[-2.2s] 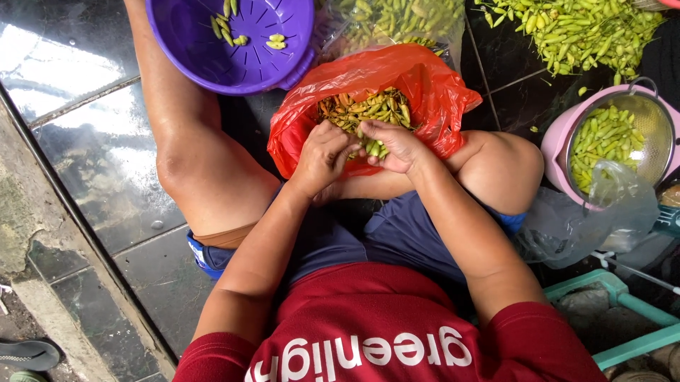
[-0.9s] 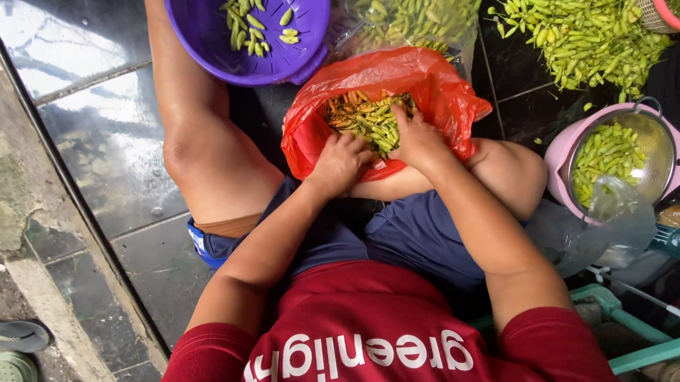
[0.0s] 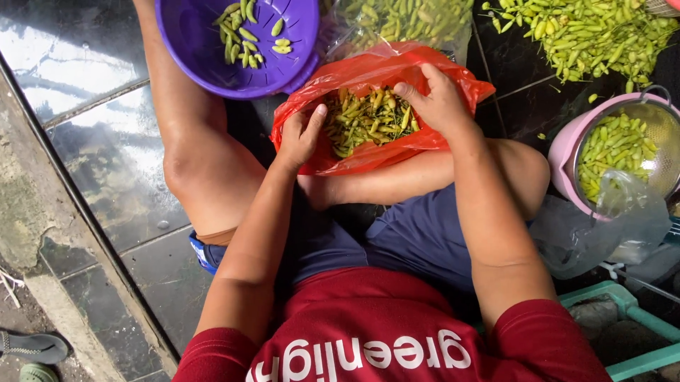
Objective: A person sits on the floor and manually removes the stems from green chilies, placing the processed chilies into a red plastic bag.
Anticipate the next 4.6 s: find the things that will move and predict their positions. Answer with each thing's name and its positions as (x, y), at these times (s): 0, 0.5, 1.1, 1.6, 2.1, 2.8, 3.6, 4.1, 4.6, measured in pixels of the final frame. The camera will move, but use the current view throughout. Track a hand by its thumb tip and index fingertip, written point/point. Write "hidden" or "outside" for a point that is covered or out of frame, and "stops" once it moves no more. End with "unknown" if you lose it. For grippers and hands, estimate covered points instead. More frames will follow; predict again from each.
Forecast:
handful of green chilies: hidden hidden (362, 134) (362, 136) (372, 134) (366, 142) (368, 122) (389, 124) (367, 132)
left hand: (321, 110)/(324, 102) (362, 171)/(358, 164) (354, 135)/(353, 135) (350, 135)/(351, 140) (344, 139)/(343, 131) (347, 135)/(348, 135) (337, 127)/(342, 131) (360, 155)/(347, 150) (343, 129)/(343, 136)
right hand: (396, 88)/(413, 66) (364, 129)/(368, 120) (363, 141)/(364, 133) (361, 140)/(361, 133) (365, 141)/(368, 133) (359, 143)/(360, 136) (364, 130)/(365, 122) (385, 111)/(385, 107) (360, 138)/(360, 129)

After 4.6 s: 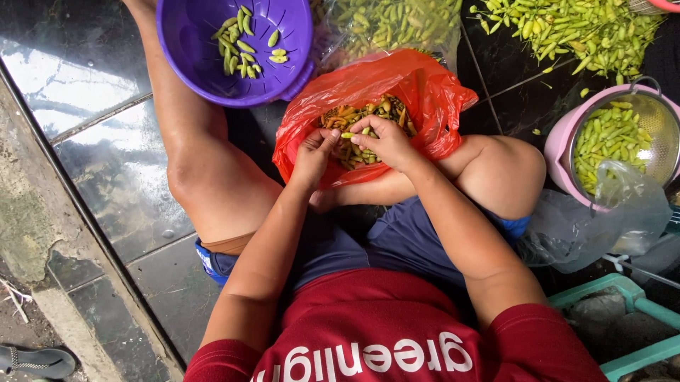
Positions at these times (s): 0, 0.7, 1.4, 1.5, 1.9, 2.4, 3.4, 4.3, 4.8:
handful of green chilies: (359, 134) (353, 137) (384, 125) (383, 122) (372, 128) (361, 142) (384, 127) (367, 134) (394, 119)
left hand: (335, 132)/(335, 138) (338, 136)/(337, 140) (351, 142)/(342, 136) (350, 140)/(342, 140) (352, 141)/(350, 134) (343, 134)/(342, 137) (341, 141)/(342, 138) (351, 141)/(350, 137) (334, 135)/(335, 128)
right hand: (352, 140)/(352, 131) (353, 136)/(349, 132) (379, 107)/(383, 106) (369, 122)/(371, 116) (356, 130)/(356, 125) (349, 142)/(348, 136) (378, 114)/(375, 104) (360, 125)/(360, 121) (389, 98)/(387, 96)

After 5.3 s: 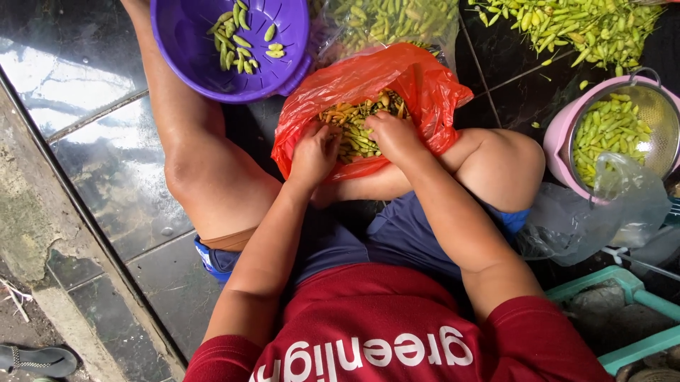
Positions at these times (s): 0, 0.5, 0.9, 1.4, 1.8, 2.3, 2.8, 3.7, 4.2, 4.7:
handful of green chilies: (382, 127) (363, 130) (361, 134) (386, 126) (377, 131) (368, 132) (360, 137) (390, 126) (372, 130) (374, 140)
left hand: (340, 141)/(340, 133) (352, 143)/(356, 144) (354, 145)/(353, 150) (343, 141)/(334, 133) (343, 143)/(339, 138) (347, 140)/(340, 136) (338, 136)/(340, 136) (359, 140)/(339, 141) (364, 145)/(356, 145) (362, 139)/(356, 144)
right hand: (367, 134)/(364, 126) (362, 121)/(358, 120) (358, 121)/(355, 126) (377, 108)/(380, 103) (360, 133)/(361, 125) (356, 136)/(357, 130) (345, 142)/(351, 135) (387, 108)/(386, 106) (359, 128)/(358, 127) (360, 122)/(361, 124)

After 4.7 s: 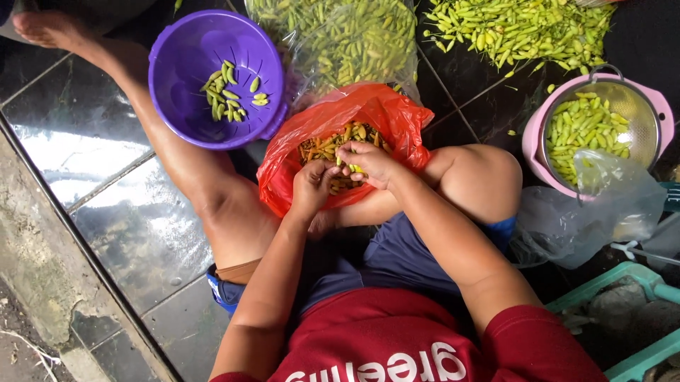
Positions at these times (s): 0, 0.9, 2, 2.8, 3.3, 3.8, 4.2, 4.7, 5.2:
handful of green chilies: (354, 167) (376, 127) (349, 157) (347, 161) (379, 136) (370, 146) (339, 159) (348, 170) (377, 141)
left hand: (339, 168)/(336, 173) (324, 119)/(317, 118) (324, 158)/(328, 162) (318, 160)/(320, 161) (329, 153)/(329, 153) (334, 145)/(330, 142) (309, 156)/(316, 160) (318, 158)/(323, 168) (338, 173)/(332, 169)
right hand: (338, 153)/(339, 154) (368, 116)/(365, 118) (331, 163)/(334, 153) (334, 148)/(332, 149) (375, 114)/(368, 117) (359, 126)/(359, 129) (323, 165)/(324, 155) (331, 159)/(331, 157) (366, 125)/(367, 123)

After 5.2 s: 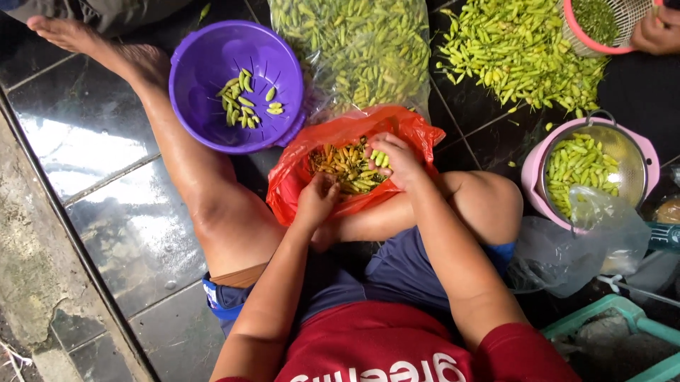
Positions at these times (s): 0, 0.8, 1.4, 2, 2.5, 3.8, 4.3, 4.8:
handful of green chilies: (379, 158) (362, 170) (351, 181) (245, 90) stops
left hand: (341, 187)/(334, 183) (334, 165)/(337, 170) (326, 151)/(317, 158) (324, 169)/(321, 161) (329, 169)/(330, 172) (319, 178)/(317, 170) (325, 175)/(328, 172) (333, 173)/(336, 173)
right hand: (372, 143)/(373, 140) (352, 155)/(351, 154) (345, 162)/(340, 164) (301, 130)/(297, 118) (335, 179)/(335, 168) (333, 138)/(341, 128) (340, 151)/(343, 147) (336, 159)/(336, 154)

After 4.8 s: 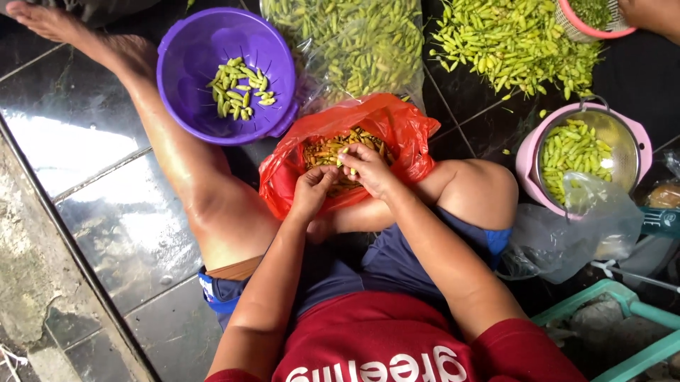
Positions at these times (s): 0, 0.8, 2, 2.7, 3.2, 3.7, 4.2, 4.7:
handful of green chilies: (348, 166) (351, 174) (342, 176) (360, 164) (356, 176) (365, 158) (355, 163) (348, 166)
left hand: (338, 169)/(340, 170) (342, 177)/(337, 182) (327, 168)/(329, 170) (322, 153)/(315, 146) (345, 180)/(341, 180) (323, 168)/(319, 162) (328, 165)/(320, 157) (325, 161)/(327, 165)
right hand: (340, 156)/(339, 151) (340, 163)/(342, 160) (338, 160)/(338, 160) (353, 143)/(353, 145) (348, 160)/(349, 163) (366, 139)/(363, 147) (342, 167)/(342, 161) (332, 168)/(332, 159)

